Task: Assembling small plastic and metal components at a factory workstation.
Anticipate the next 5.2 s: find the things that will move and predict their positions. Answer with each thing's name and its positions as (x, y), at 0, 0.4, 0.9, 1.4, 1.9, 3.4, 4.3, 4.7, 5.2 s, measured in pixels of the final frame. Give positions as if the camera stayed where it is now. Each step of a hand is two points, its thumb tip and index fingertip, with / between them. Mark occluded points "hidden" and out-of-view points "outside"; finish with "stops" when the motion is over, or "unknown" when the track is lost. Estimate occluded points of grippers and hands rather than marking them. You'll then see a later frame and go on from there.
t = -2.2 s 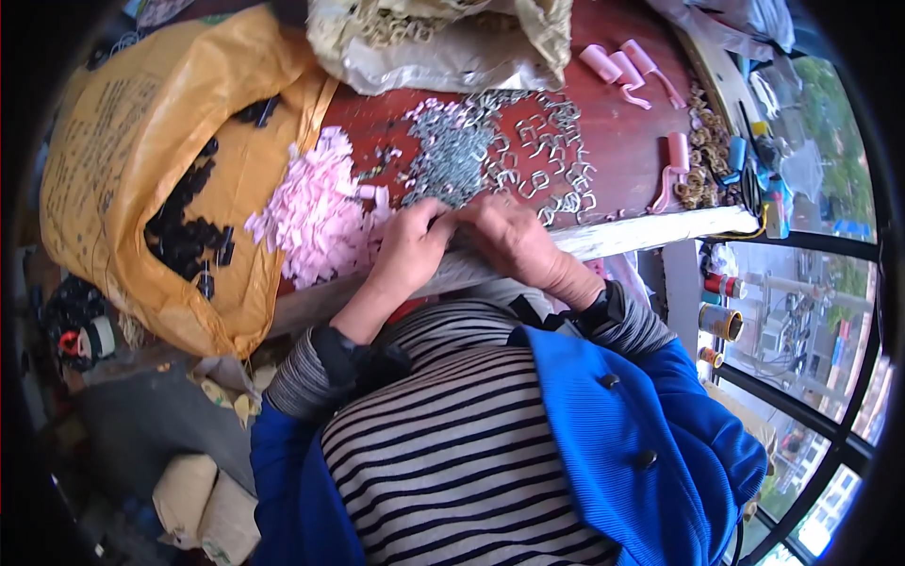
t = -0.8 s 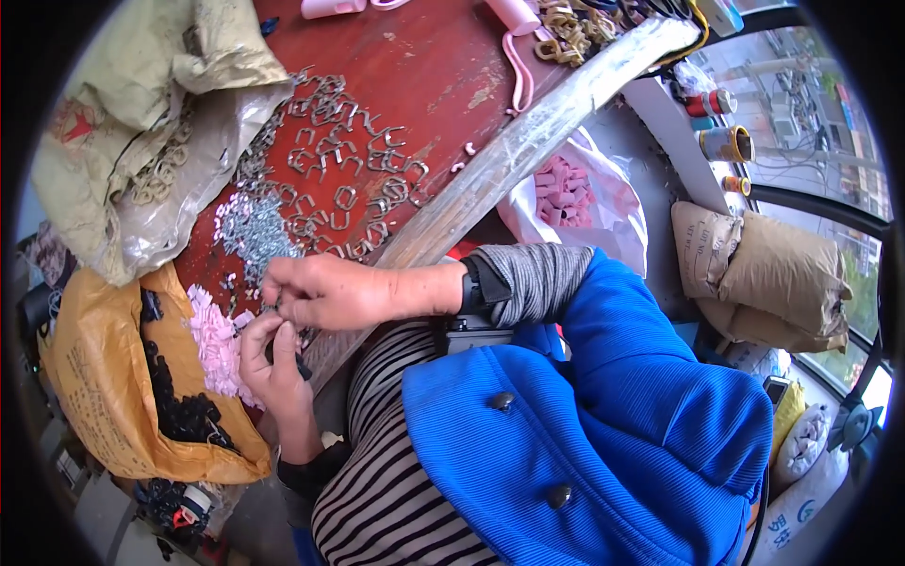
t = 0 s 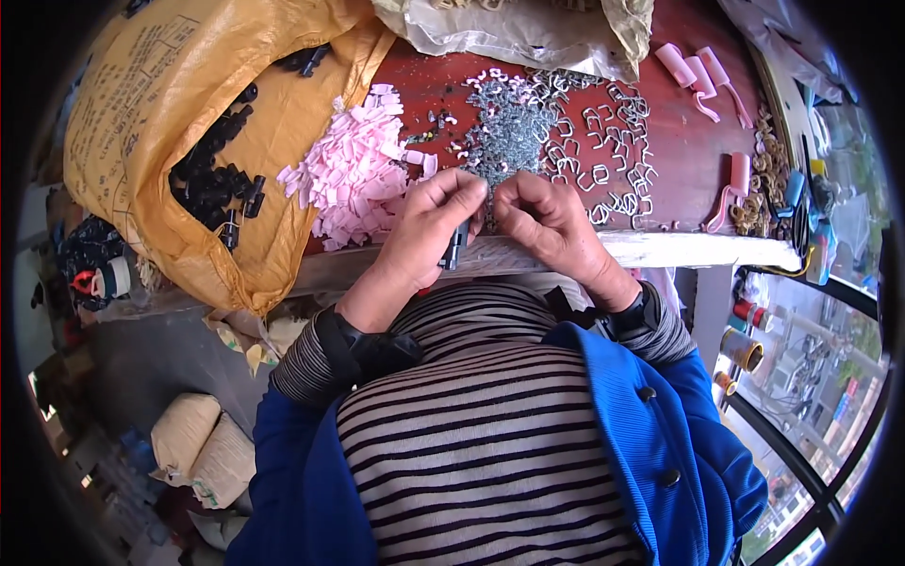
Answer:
black plastic pump body: (454, 246) (470, 198) (477, 184) (484, 194) (485, 212) (475, 204) (482, 206) (505, 202) (518, 197)
U-shaped metal clip: hidden hidden hidden hidden hidden hidden hidden (600, 175) (541, 193)
left hand: (481, 187)/(485, 194) (445, 156)/(474, 150) (452, 170)/(480, 177) (470, 203)/(491, 199) (469, 219)/(489, 216) (450, 207)/(476, 208) (457, 207)/(477, 209) (478, 205)/(499, 201) (490, 199)/(514, 194)
right hand: (501, 217)/(506, 214) (495, 222)/(500, 212) (499, 207)/(501, 195) (495, 225)/(498, 214) (508, 229)/(505, 217) (618, 195)/(625, 177) (616, 181)/(617, 178) (604, 176)/(604, 171) (557, 199)/(554, 188)

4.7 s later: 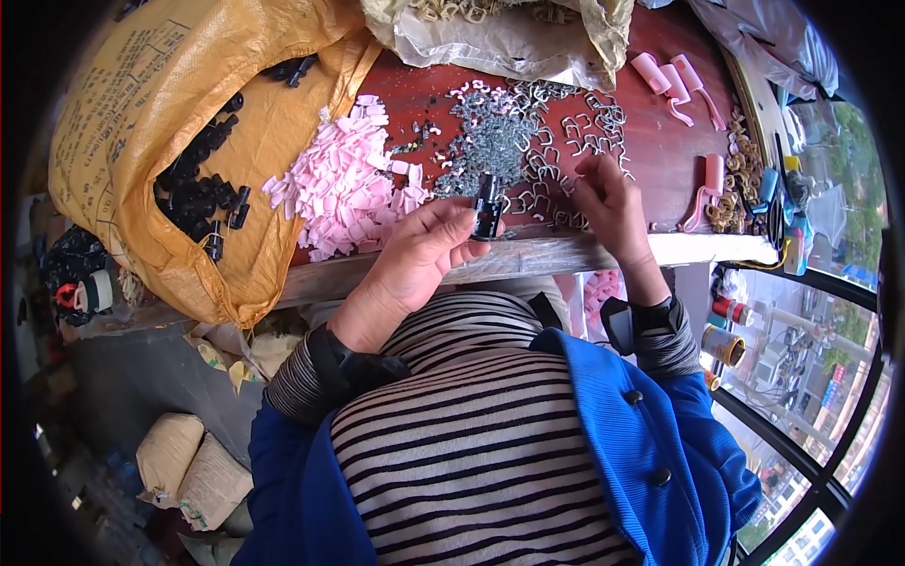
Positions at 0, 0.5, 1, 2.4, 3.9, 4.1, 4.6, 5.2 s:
black plastic pump body: (488, 208) (500, 203) (481, 202) (424, 196) (418, 182) (427, 190) (441, 226) (350, 194)
U-shaped metal clip: (577, 180) (523, 198) (503, 209) (429, 212) hidden hidden hidden hidden
beige plastic insert: hidden hidden hidden hidden (466, 122) (443, 198) (443, 218) (354, 205)
left hand: (462, 211)/(482, 208) (473, 206)/(496, 200) (456, 205)/(480, 201) (418, 220)/(433, 200) (406, 205)/(418, 190) (415, 211)/(429, 195) (420, 231)/(442, 217) (346, 209)/(359, 196)
right hand: (581, 180)/(581, 176) (538, 204)/(535, 193) (515, 217)/(518, 209) (478, 227)/(481, 215) (479, 116)/(461, 109) (455, 177)/(438, 171) (454, 212)/(443, 199) (417, 167)/(412, 152)

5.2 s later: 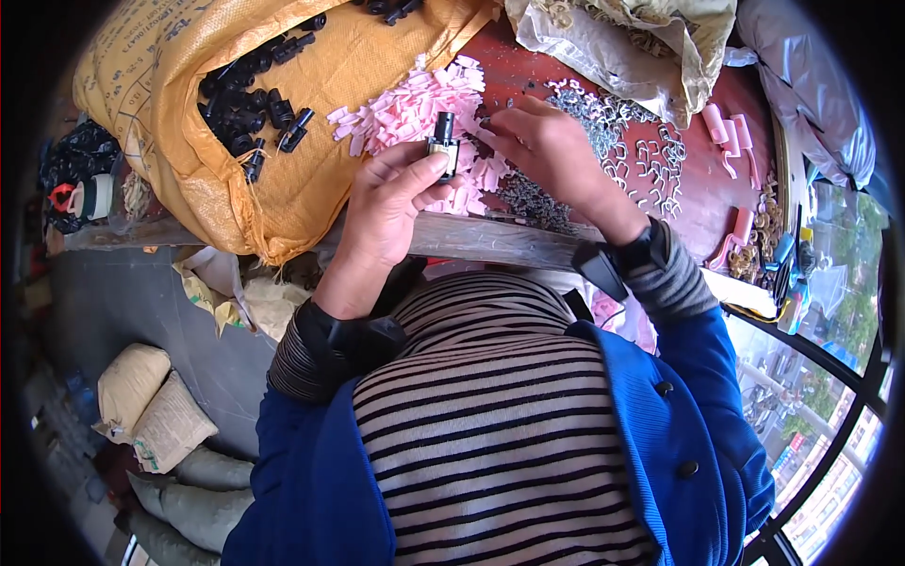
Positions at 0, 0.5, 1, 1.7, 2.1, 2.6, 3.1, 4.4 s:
black plastic pump body: (444, 146) (435, 139) (487, 158) (551, 187) (552, 193) (559, 217) hidden hidden
pink sprayer shell with lever: (715, 125) (715, 125) (715, 125) (704, 121) (755, 199) (600, 236) (565, 209) hidden
beige plastic insert: (445, 158) (440, 154) (485, 172) (541, 199) (538, 196) (548, 219) hidden hidden
small pink plastic tab: hidden (491, 129) (543, 203) (539, 190) (535, 188) hidden hidden hidden
left hand: (438, 159)/(451, 151) (434, 159)/(441, 147) (527, 193)/(540, 194) (543, 189)/(549, 183) (534, 188)/(543, 179) (549, 216)/(554, 201) (555, 212)/(556, 204) (510, 200)/(508, 183)
right hand: (504, 142)/(504, 126) (492, 143)/(488, 130) (552, 215)/(564, 184) (702, 133)/(716, 124) (773, 200)/(758, 169) (613, 197)/(581, 203) (577, 201)/(569, 204) (620, 264)/(621, 251)

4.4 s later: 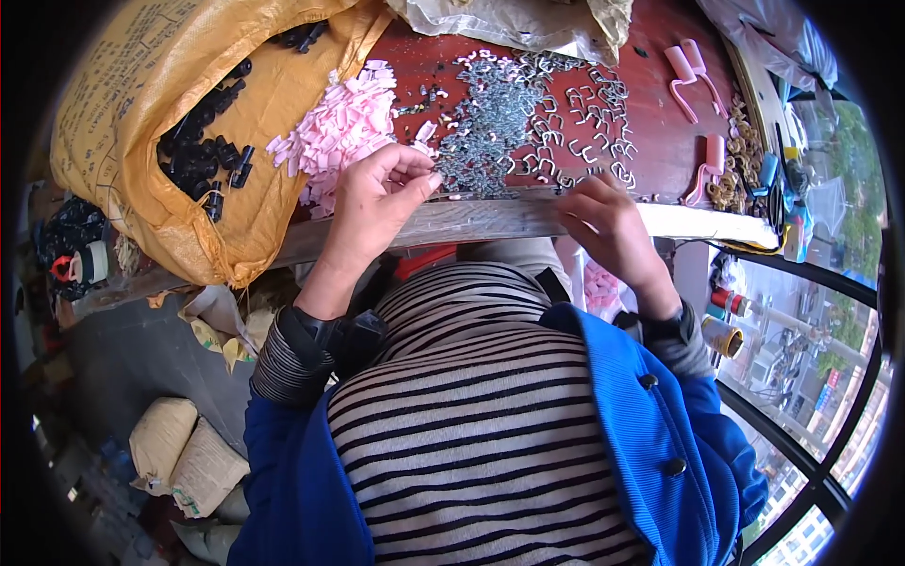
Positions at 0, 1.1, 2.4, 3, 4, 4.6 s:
black plastic pump body: (242, 167) (242, 167) (236, 168) (290, 146) (466, 172) (469, 180)
left hand: (434, 181)/(429, 165) (484, 180)/(482, 170) (248, 161)/(231, 151) (289, 122)/(310, 121) (445, 172)/(471, 164) (446, 178)/(473, 182)
right hand: (574, 218)/(570, 204) (499, 173)/(500, 175) (532, 151)/(535, 130) (510, 163)/(510, 119) (472, 183)/(451, 130) (578, 154)/(578, 135)

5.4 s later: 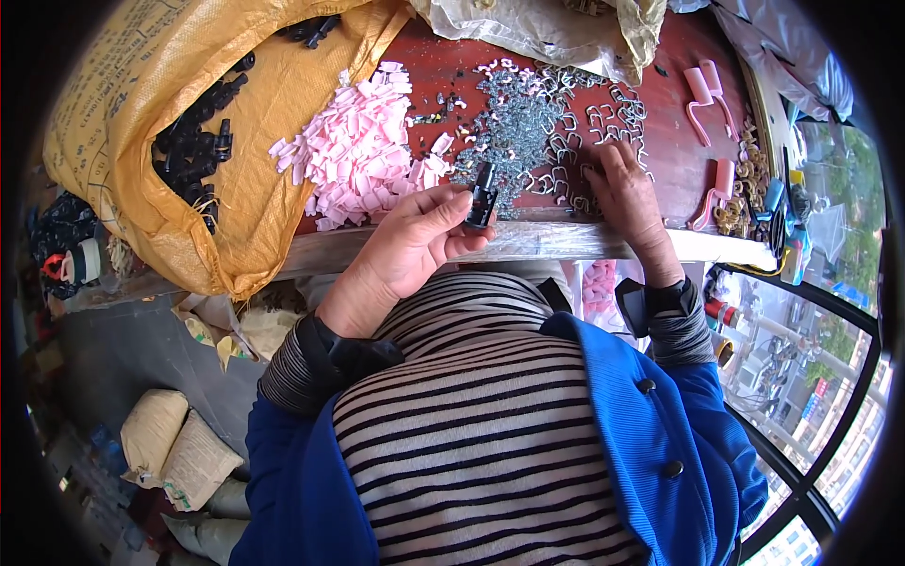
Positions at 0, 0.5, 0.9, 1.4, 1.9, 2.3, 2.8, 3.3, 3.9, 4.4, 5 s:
black plastic pump body: (481, 198) (482, 196) (501, 190) (497, 193) (500, 192) (500, 191) (482, 197) (447, 185) (482, 178) (478, 188) (394, 143)
U-shaped metal clip: hidden hidden (554, 198) (515, 207) (502, 209) hidden hidden hidden hidden hidden hidden
beige plastic insert: hidden hidden hidden hidden hidden hidden hidden (504, 16) (502, 183) (482, 198) (398, 159)
left hand: (457, 194)/(481, 198) (460, 194)/(483, 196) (473, 192)/(493, 188) (468, 193)/(490, 188) (476, 199)/(501, 189) (485, 206)/(503, 194) (470, 211)/(489, 195) (439, 198)/(455, 181) (463, 202)/(476, 182) (457, 201)/(480, 190) (394, 167)/(401, 148)
right hand: (596, 170)/(601, 154) (604, 174)/(610, 166) (558, 203)/(556, 206) (524, 208)/(525, 213) (518, 207)/(525, 200) (514, 217)/(521, 209) (525, 115)/(527, 102) (506, 17)/(509, 15) (527, 168)/(513, 168) (497, 190)/(491, 183) (461, 141)/(443, 132)

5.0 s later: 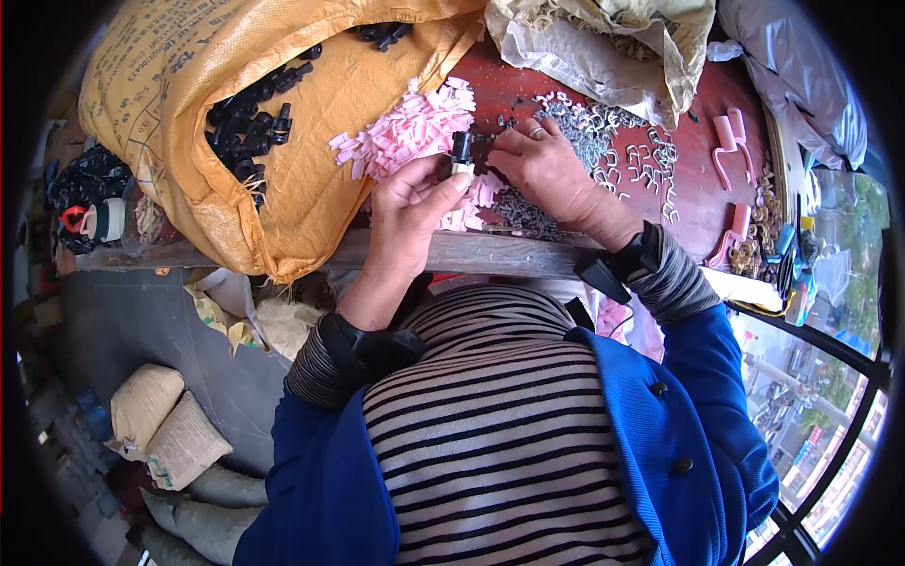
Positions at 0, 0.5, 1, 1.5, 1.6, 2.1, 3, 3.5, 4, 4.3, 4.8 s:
black plastic pump body: (461, 156) (499, 169) (539, 217) (545, 202) (537, 195) (545, 224) (527, 237) hidden hidden hidden hidden
pink sprayer shell with lever: (725, 133) (725, 133) (725, 133) (722, 132) (721, 132) (603, 230) (567, 258) (572, 281) (644, 307) hidden hidden
beige plastic insert: (462, 171) (495, 199) (528, 229) (537, 212) (530, 207) (529, 228) hidden hidden hidden hidden hidden
small pink plastic tab: hidden (508, 186) (529, 223) (536, 206) (527, 200) (527, 221) (541, 250) (548, 264) hidden hidden hidden
left hand: (460, 178)/(465, 162) (492, 187)/(500, 174) (531, 225)/(542, 225) (536, 208)/(542, 199) (528, 206)/(534, 193) (527, 224)/(535, 213) (541, 246)/(542, 222) (554, 277)/(558, 230) (527, 240)/(529, 197) (361, 147)/(354, 126) (426, 174)/(422, 147)
right hand: (514, 164)/(500, 153) (510, 206)/(514, 175) (556, 259)/(574, 223) (723, 130)/(726, 119) (716, 140)/(717, 123) (600, 248)/(610, 208) (556, 288)/(555, 217) (572, 329)/(538, 254) (636, 333)/(628, 295) (642, 327)/(642, 309) (571, 237)/(575, 229)

